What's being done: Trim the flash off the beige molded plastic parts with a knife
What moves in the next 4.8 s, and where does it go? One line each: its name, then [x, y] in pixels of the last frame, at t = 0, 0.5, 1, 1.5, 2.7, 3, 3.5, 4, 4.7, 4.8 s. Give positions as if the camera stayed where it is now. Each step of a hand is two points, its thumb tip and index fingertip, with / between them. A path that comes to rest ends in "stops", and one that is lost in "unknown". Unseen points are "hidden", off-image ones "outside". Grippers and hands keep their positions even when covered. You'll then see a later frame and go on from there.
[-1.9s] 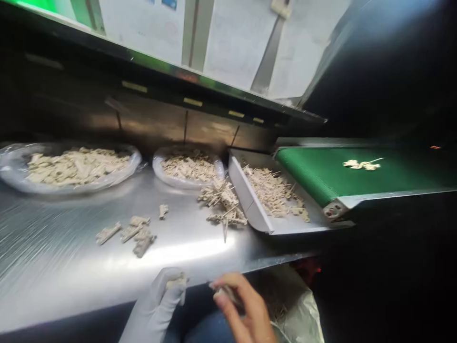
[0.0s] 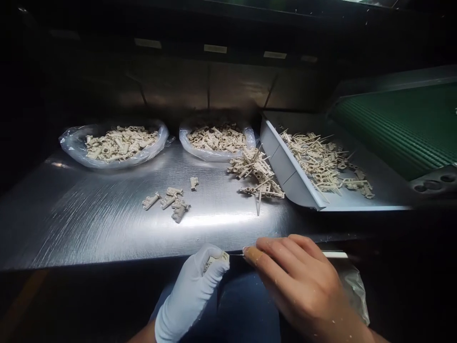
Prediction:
trimming knife: [286, 254] [289, 249] [257, 263] [247, 260] hidden hidden [246, 270] [283, 273] [246, 261] [283, 267]
beige molded plastic part: [218, 261] [222, 258] [227, 268] [224, 262] [226, 265] [227, 268] [229, 269] [222, 265] [216, 267] [216, 268]
left hand: [226, 255]/[225, 271] [231, 255]/[229, 272] [229, 256]/[231, 292] [234, 260]/[231, 266] [235, 263]/[233, 276] [234, 266]/[233, 280] [235, 267]/[235, 283] [231, 265]/[230, 269] [222, 267]/[228, 273] [221, 268]/[225, 280]
right hand: [268, 257]/[248, 253] [264, 251]/[248, 246] [235, 262]/[228, 262] [246, 264]/[236, 242] [240, 274]/[233, 248] [241, 272]/[238, 241] [244, 276]/[238, 242] [262, 261]/[251, 273] [251, 268]/[239, 240] [247, 268]/[241, 245]

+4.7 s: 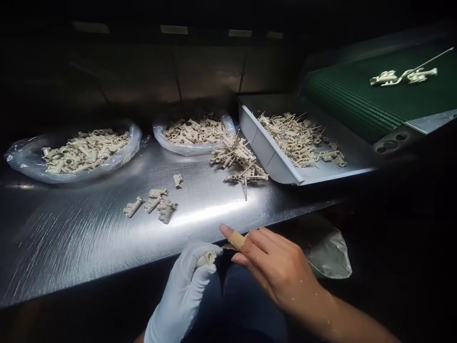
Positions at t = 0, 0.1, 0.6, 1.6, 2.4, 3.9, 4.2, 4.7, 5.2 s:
trimming knife: [231, 248] [267, 246] [282, 249] [246, 251] [248, 256] [260, 237] [230, 275] [232, 247] hidden
beige molded plastic part: [206, 259] [206, 261] [208, 264] [214, 263] [220, 262] hidden [150, 212] stops
beige molded plastic part: hidden hidden hidden hidden hidden hidden [208, 274] [216, 247] [220, 255]
left hand: [211, 258]/[219, 263] [210, 260]/[216, 270] [216, 263]/[217, 268] [211, 260]/[223, 250] [218, 256]/[223, 276] [174, 217]/[179, 201] [205, 245]/[207, 217] [219, 240]/[226, 263] [227, 242]/[228, 276]
right hand: [237, 254]/[223, 229] [232, 254]/[225, 233] [235, 258]/[235, 269] [236, 250]/[239, 256] [226, 267]/[230, 261] [237, 242]/[227, 222] [204, 276]/[205, 268] [234, 253]/[219, 234] [224, 267]/[216, 233]

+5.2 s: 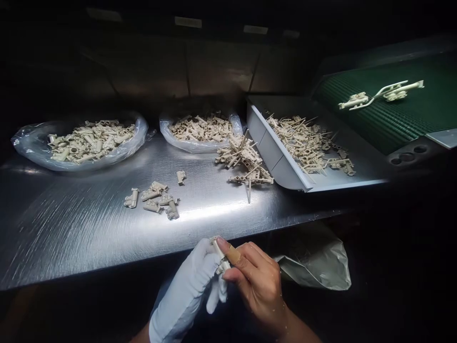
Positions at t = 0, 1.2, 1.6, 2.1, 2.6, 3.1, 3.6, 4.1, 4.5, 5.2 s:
trimming knife: hidden hidden hidden hidden hidden [265, 258] hidden hidden hidden [281, 246]
beige molded plastic part: [221, 258] [227, 273] [228, 274] [229, 260] [224, 257] [222, 261] [225, 262] [221, 273] [219, 269] [211, 258]
left hand: [229, 246]/[228, 281] [235, 261]/[232, 293] [238, 263]/[226, 289] [231, 249]/[232, 283] [226, 258]/[224, 272] [222, 262]/[227, 270] [224, 263]/[227, 273] [234, 279]/[220, 294] [229, 262]/[217, 289] [213, 257]/[222, 254]
right hand: [224, 272]/[219, 236] [237, 272]/[224, 243] [236, 274]/[223, 249] [237, 259]/[224, 243] [237, 258]/[232, 234] [235, 262]/[227, 237] [236, 264]/[229, 234] [233, 268]/[226, 237] [234, 261]/[222, 239] [237, 249]/[235, 245]

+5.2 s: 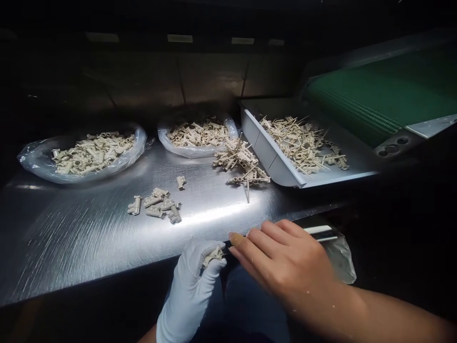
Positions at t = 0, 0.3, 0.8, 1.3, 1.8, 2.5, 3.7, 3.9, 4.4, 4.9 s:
trimming knife: [277, 238] [279, 247] [269, 250] [256, 253] [250, 262] [237, 261] [249, 260] [249, 258] [244, 252] [251, 258]
beige molded plastic part: [214, 256] [213, 257] [210, 267] [211, 267] [214, 276] [209, 262] [211, 266] [210, 264] [211, 259] [216, 262]
left hand: [216, 255]/[224, 252] [219, 252]/[226, 256] [208, 262]/[214, 256] [219, 266]/[219, 274] [226, 278]/[221, 289] [214, 257]/[218, 272] [215, 260]/[219, 276] [217, 256]/[218, 275] [215, 252]/[223, 263] [222, 255]/[228, 271]
right hand: [237, 243]/[235, 241] [235, 256]/[236, 264] [235, 249]/[243, 261] [241, 253]/[242, 259] [237, 265]/[242, 272] [233, 267]/[218, 250] [232, 261]/[238, 263] [231, 259]/[238, 261] [230, 254]/[233, 255] [238, 258]/[241, 260]

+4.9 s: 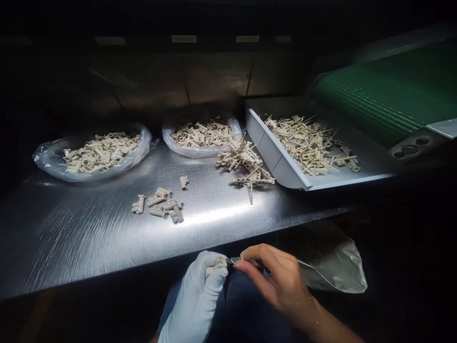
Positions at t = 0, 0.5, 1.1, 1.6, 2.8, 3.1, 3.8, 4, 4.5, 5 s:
trimming knife: [251, 262] [266, 247] [283, 245] [254, 276] [234, 260] [233, 261] [250, 258] [255, 257] [267, 255] [238, 257]
beige molded plastic part: [216, 265] [215, 265] [213, 267] [223, 275] [216, 264] [215, 263] [216, 263] [218, 266] [219, 262] [209, 254]
right hand: [238, 262]/[241, 264] [257, 251]/[242, 252] [247, 253]/[238, 246] [229, 274]/[229, 265] [232, 267]/[225, 237] [232, 265]/[223, 241] [231, 271]/[220, 248] [232, 269]/[223, 240] [246, 248]/[240, 257] [241, 255]/[224, 246]

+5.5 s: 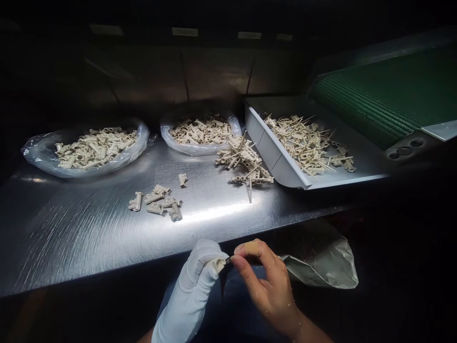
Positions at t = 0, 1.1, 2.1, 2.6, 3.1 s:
trimming knife: [248, 260] [247, 258] [283, 245] [277, 243] [242, 254]
left hand: [219, 258]/[222, 276] [222, 262]/[227, 275] [223, 261]/[221, 269] [215, 251]/[217, 238] unknown
right hand: [238, 256]/[236, 262] [239, 252]/[235, 256] [246, 257]/[230, 258] [247, 256]/[233, 255] [224, 265]/[224, 248]

